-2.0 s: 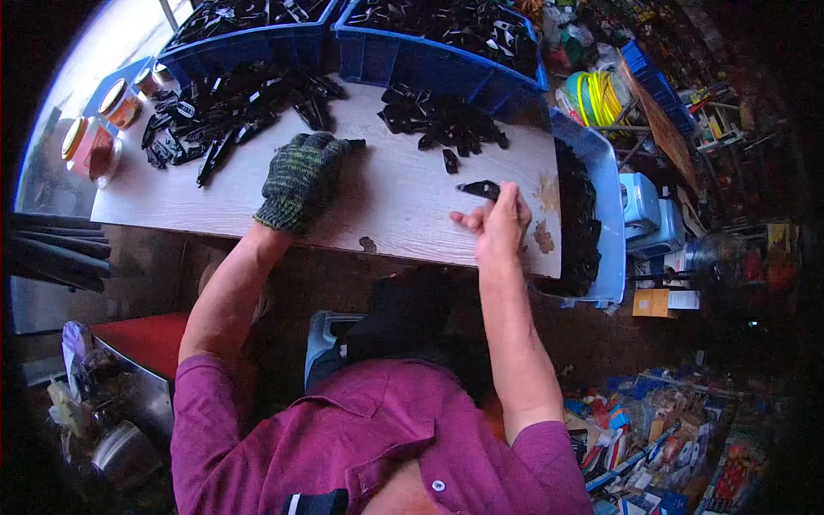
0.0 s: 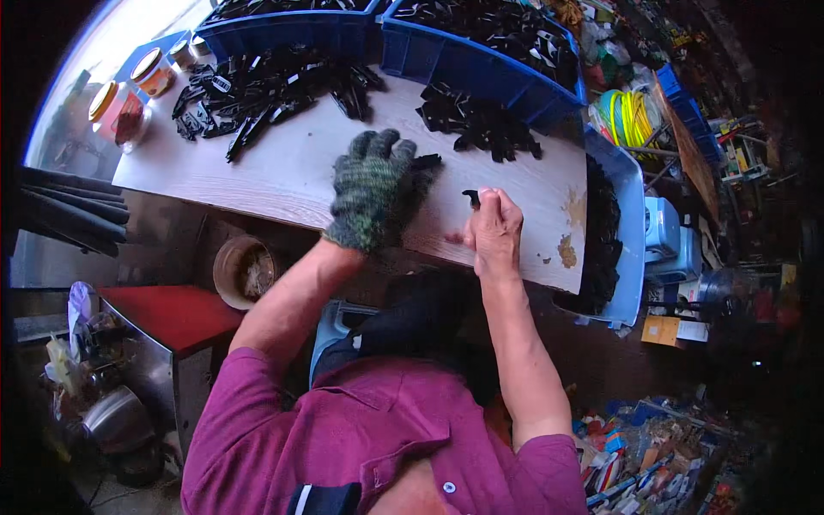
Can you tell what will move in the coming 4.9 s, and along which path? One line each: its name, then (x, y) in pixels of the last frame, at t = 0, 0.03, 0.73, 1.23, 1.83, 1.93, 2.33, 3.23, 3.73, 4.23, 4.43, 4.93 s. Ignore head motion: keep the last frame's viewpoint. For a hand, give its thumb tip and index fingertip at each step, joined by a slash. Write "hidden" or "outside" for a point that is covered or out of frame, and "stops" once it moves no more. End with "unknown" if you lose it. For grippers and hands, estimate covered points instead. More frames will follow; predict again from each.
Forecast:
small black plastic clip: (472, 197) (472, 196) (486, 202) (491, 208) (492, 206) (494, 203) (551, 197) hidden hidden hidden hidden hidden
long black plastic part: (424, 164) (423, 162) (471, 202) (476, 214) (487, 208) (479, 202) (543, 193) hidden hidden hidden hidden hidden
small black plastic clip: hidden hidden hidden hidden hidden hidden hidden (480, 184) (493, 192) (500, 196) (500, 196) (491, 206)
long black plastic part: hidden hidden hidden hidden hidden hidden hidden hidden hidden (401, 157) (464, 197) (485, 209)
left hand: (425, 173)/(416, 149) (417, 163)/(405, 143) (460, 197)/(463, 190) (464, 199)/(468, 187) (484, 202)/(488, 186) (460, 175)/(462, 160) (437, 133)/(434, 117) (477, 170)/(478, 169) (346, 119)/(353, 99) (394, 166)/(386, 162) (454, 200)/(451, 190) (480, 205)/(481, 187)
right hand: (480, 185)/(475, 211) (481, 184)/(475, 208) (501, 195)/(491, 214) (504, 202)/(495, 220) (506, 199)/(496, 217) (510, 198)/(499, 213) (565, 194)/(550, 214) (487, 181)/(481, 190) (506, 182)/(489, 199) (515, 185)/(497, 202) (515, 189)/(492, 200) (503, 194)/(497, 215)

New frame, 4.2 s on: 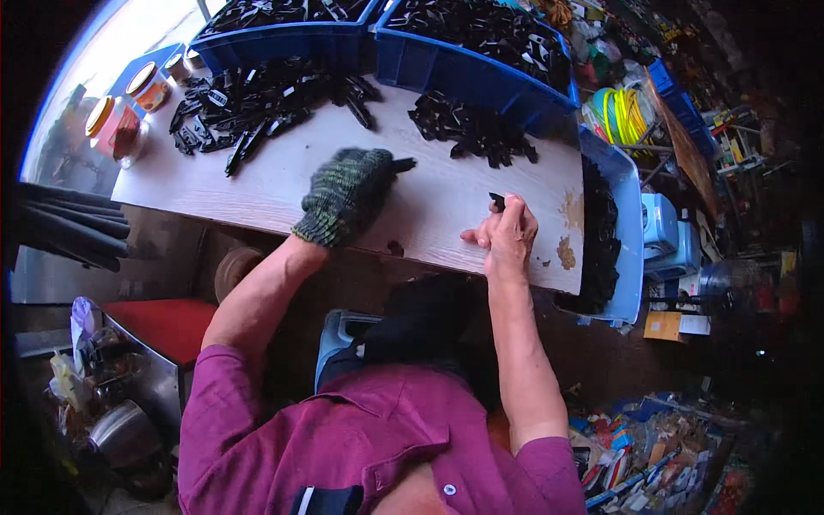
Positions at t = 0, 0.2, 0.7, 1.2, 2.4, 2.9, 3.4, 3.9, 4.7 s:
long black plastic part: (398, 166) (462, 204) (482, 214) (492, 206) hidden hidden hidden hidden hidden
long black plastic part: hidden hidden hidden hidden hidden hidden (467, 203) (490, 219) hidden
long black plastic part: hidden hidden hidden hidden hidden (355, 122) (333, 116) stops
left hand: (391, 175)/(383, 172) (452, 207)/(449, 198) (478, 211)/(478, 193) (450, 146)/(449, 133) (409, 147)/(397, 122) (350, 139)/(360, 122) (449, 201)/(451, 193) (488, 218)/(491, 203) (468, 171)/(470, 160)
right hand: (511, 190)/(494, 208) (512, 194)/(489, 205) (500, 199)/(494, 220) (522, 199)/(510, 216) (511, 195)/(498, 211) (513, 197)/(502, 217) (521, 204)/(505, 217) (512, 210)/(502, 226) (604, 216)/(587, 227)

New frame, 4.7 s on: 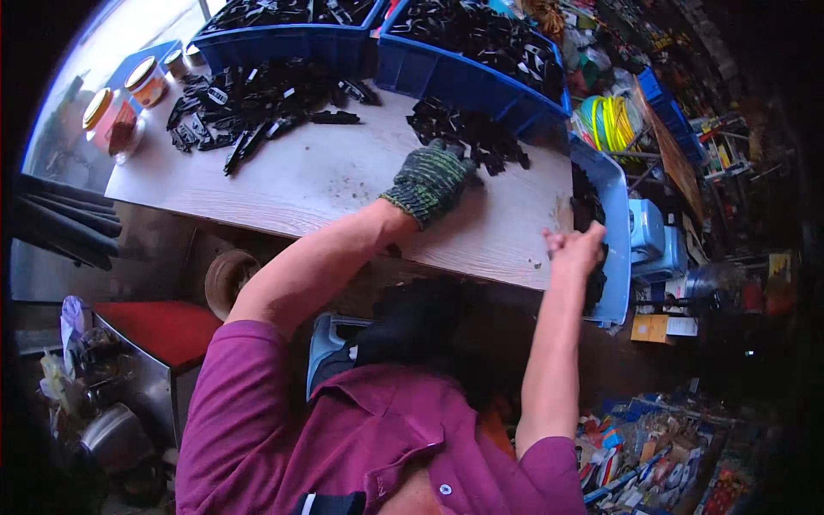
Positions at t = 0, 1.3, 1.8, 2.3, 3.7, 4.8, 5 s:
long black plastic part: (335, 118) (351, 135) hidden hidden hidden hidden hidden
long black plastic part: hidden hidden hidden (355, 126) (506, 228) hidden hidden
left hand: (464, 176)/(465, 165) (356, 141)/(342, 124) (346, 124)/(340, 104) (359, 134)/(347, 129) (472, 200)/(479, 181) (476, 220)/(482, 198) (472, 225)/(473, 207)
right hand: (594, 221)/(578, 231) (519, 211)/(509, 230) (517, 211)/(508, 230) (527, 216)/(513, 241) (535, 222)/(524, 236) (483, 205)/(477, 215) (482, 203)/(476, 219)

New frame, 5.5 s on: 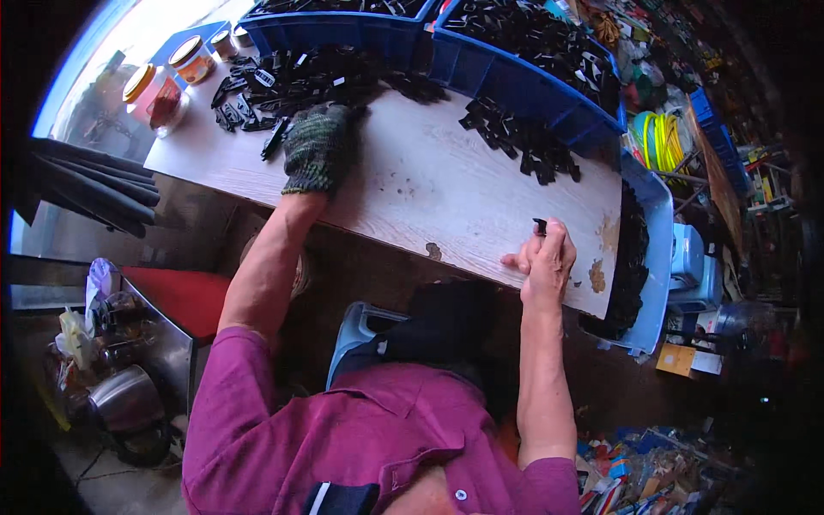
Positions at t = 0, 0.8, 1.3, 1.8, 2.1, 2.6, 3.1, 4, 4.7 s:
small black plastic clip: hidden hidden hidden hidden hidden (519, 204) (520, 209) (525, 216) (532, 222)
left hand: (349, 126)/(342, 116) (520, 229)/(522, 221) (528, 218)/(530, 205) (471, 138)/(478, 130) (472, 158)/(483, 145) (505, 207)/(517, 180) (369, 108)/(361, 86) (443, 194)/(439, 182) (503, 221)/(507, 214)
right hand: (555, 217)/(538, 235) (562, 231)/(543, 233) (565, 235)/(551, 247) (650, 250)/(634, 255) (582, 214)/(575, 221) (525, 189)/(514, 209) (535, 200)/(522, 220) (540, 208)/(528, 227) (546, 217)/(532, 230)

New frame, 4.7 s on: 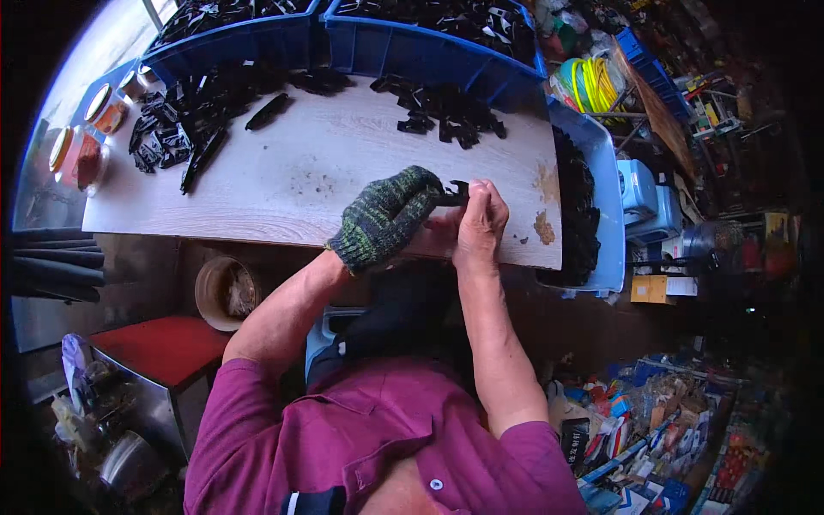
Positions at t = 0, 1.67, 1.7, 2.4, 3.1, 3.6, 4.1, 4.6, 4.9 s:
small black plastic clip: hidden hidden hidden (457, 190) (473, 190) (468, 198) (510, 185) hidden hidden
long black plastic part: (268, 111) (268, 111) (268, 111) (273, 109) (454, 203) (462, 200) (498, 182) hidden hidden
left hand: (429, 196)/(433, 187) (459, 190)/(460, 172) (458, 188)/(457, 171) (277, 117)/(267, 105) (431, 202)/(431, 190) (452, 188)/(451, 177) (426, 142)/(429, 127) (435, 145)/(428, 140) (456, 176)/(459, 157)
right hand: (475, 181)/(463, 197) (466, 175)/(458, 179) (466, 175)/(458, 180) (471, 176)/(461, 196) (489, 180)/(474, 198) (481, 188)/(474, 207) (528, 181)/(516, 196) (510, 167)/(499, 169) (468, 169)/(462, 174)

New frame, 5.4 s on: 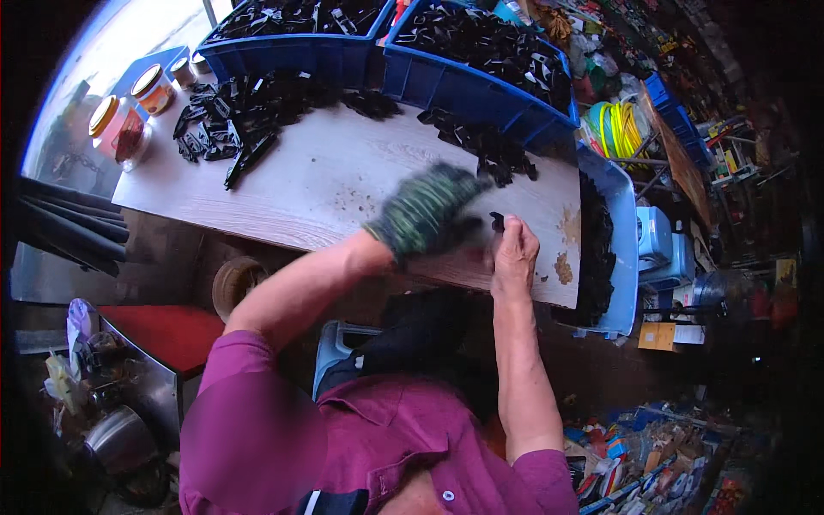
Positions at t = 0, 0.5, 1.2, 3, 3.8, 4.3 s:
small black plastic clip: (497, 221) (494, 220) (497, 220) (583, 227) hidden hidden
long black plastic part: hidden hidden (377, 140) (574, 220) hidden hidden
long black plastic part: hidden hidden hidden (349, 145) (382, 161) (372, 167)
small black plastic clip: hidden hidden hidden hidden (479, 170) (482, 196)
left hand: (463, 207)/(472, 170) (379, 165)/(392, 142) (367, 143)/(367, 131) (347, 159)/(347, 147) (375, 169)/(375, 155) (446, 216)/(445, 186)
right hand: (502, 212)/(493, 229) (508, 212)/(497, 231) (512, 214)/(497, 228) (598, 221)/(584, 229) (486, 172)/(496, 177) (486, 195)/(486, 205)

